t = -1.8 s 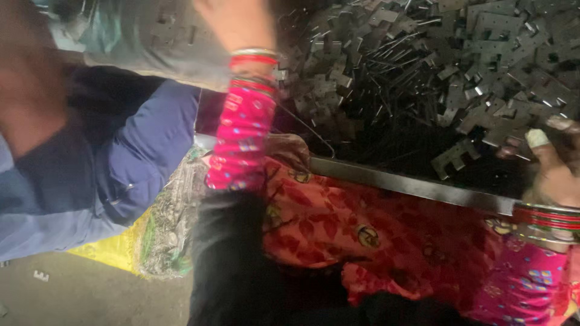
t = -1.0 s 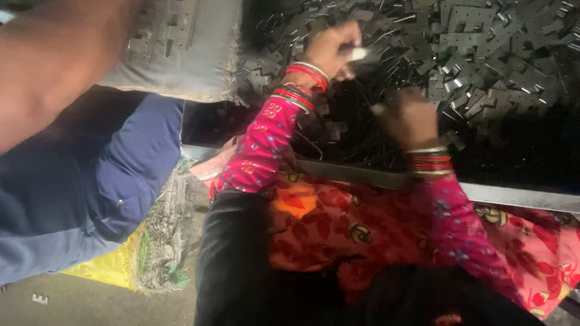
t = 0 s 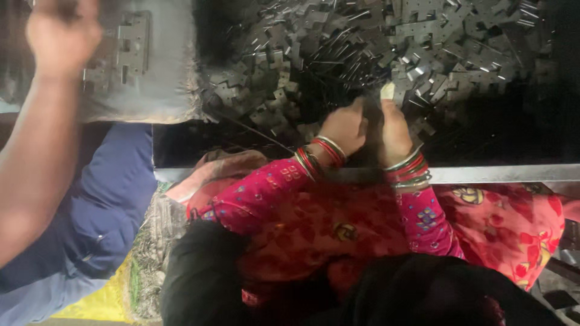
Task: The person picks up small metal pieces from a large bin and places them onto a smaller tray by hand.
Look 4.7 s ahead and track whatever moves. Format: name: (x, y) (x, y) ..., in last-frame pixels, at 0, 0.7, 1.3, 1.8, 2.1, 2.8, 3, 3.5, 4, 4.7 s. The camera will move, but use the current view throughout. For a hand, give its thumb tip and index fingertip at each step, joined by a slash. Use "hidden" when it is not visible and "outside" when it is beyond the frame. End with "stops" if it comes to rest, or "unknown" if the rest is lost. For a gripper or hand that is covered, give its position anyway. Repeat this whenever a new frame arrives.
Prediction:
notched metal hinge leaf: (379, 113) hidden hidden hidden (112, 61) hidden hidden hidden hidden hidden
notched metal hinge leaf: (370, 109) hidden hidden hidden (94, 63) hidden hidden hidden hidden hidden
notched metal hinge leaf: hidden hidden hidden (438, 103) (505, 97) (425, 71) (373, 78) (415, 98) (395, 96) hidden
notched metal hinge leaf: hidden hidden hidden hidden hidden (331, 35) (329, 37) (345, 46) (369, 71) hidden
left hand: (373, 123)/(363, 96) (101, 41)/(103, 45) (258, 15)/(254, 16) (292, 89)/(291, 89) (305, 86)/(302, 83) (312, 42)/(313, 20) (320, 39)/(323, 22) (343, 47)/(343, 32) (359, 81)/(357, 60) (138, 45)/(143, 51)
right hand: (388, 95)/(373, 99) (414, 130)/(435, 120) (420, 118)/(427, 109) (424, 111)/(431, 105) (519, 116)/(533, 102) (415, 83)/(407, 72) (359, 76)/(369, 70) (423, 82)/(411, 79) (385, 98)/(381, 87) (390, 112)/(390, 95)

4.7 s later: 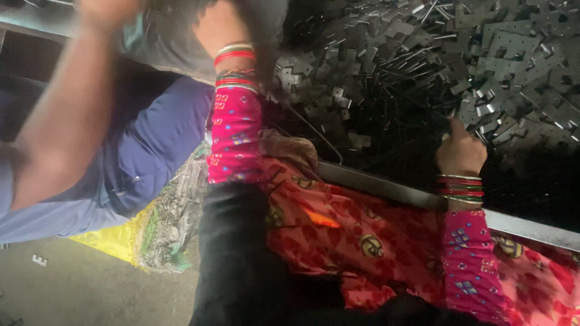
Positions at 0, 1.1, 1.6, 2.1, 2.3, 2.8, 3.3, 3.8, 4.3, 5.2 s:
notched metal hinge leaf: hidden hidden (420, 73) (445, 28) (452, 87) (331, 46) (215, 6) stops
notched metal hinge leaf: hidden hidden hidden (477, 132) (450, 140) (341, 76) (227, 9) stops
notched metal hinge leaf: hidden hidden hidden hidden hidden hidden hidden hidden (396, 95) (427, 90)
left hand: (226, 6)/(227, 13) (348, 50)/(354, 43) (424, 54)/(420, 32) (409, 47)/(433, 8) (446, 100)/(450, 74) (318, 16)/(319, 11) (294, 2)/(282, 3) (356, 140)/(356, 137) (384, 99)/(393, 83) (420, 81)/(428, 66)
right hand: (446, 138)/(451, 120) (404, 92)/(406, 86) (398, 104)/(400, 82) (481, 111)/(468, 109) (474, 121)/(452, 118) (466, 104)/(479, 104) (452, 108)/(474, 104) (464, 138)/(492, 138) (468, 120)/(489, 130) (450, 130)/(469, 116)

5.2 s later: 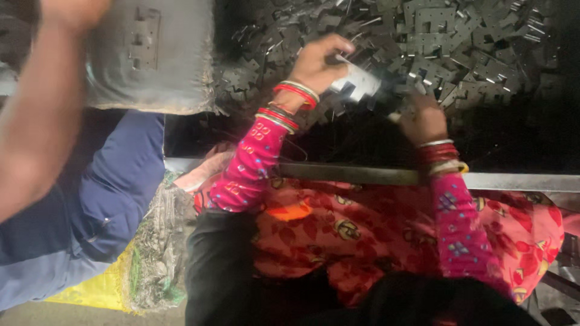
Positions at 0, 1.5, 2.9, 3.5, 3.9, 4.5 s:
notched metal hinge leaf: (355, 81) (388, 105) (129, 27) (134, 26) stops
notched metal hinge leaf: (399, 95) (403, 106) (141, 22) (151, 25) (157, 27) (157, 27)
notched metal hinge leaf: hidden hidden hidden (366, 115) (367, 117) (355, 126)
left hand: (350, 73)/(353, 59) (390, 118)/(377, 98) (149, 67)/(147, 63) (185, 24)/(180, 26) (220, 27)/(217, 32) (336, 98)/(336, 88)
right hand: (396, 112)/(409, 95) (393, 119)/(400, 122) (367, 116)/(380, 110) (363, 128)/(372, 119) (363, 133)/(372, 117) (363, 138)/(355, 125)

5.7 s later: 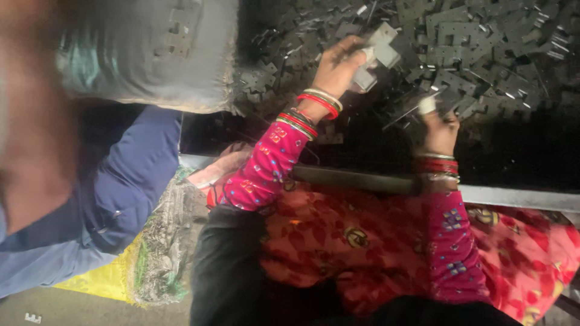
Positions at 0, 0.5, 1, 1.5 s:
notched metal hinge leaf: (374, 57) (396, 105) (407, 112) hidden
left hand: (364, 51)/(369, 42) (394, 121)/(391, 101) (403, 131)/(398, 117) (165, 26)/(144, 18)
right hand: (427, 103)/(429, 95) (408, 115)/(404, 117) (429, 107)/(405, 120) (419, 103)/(437, 102)

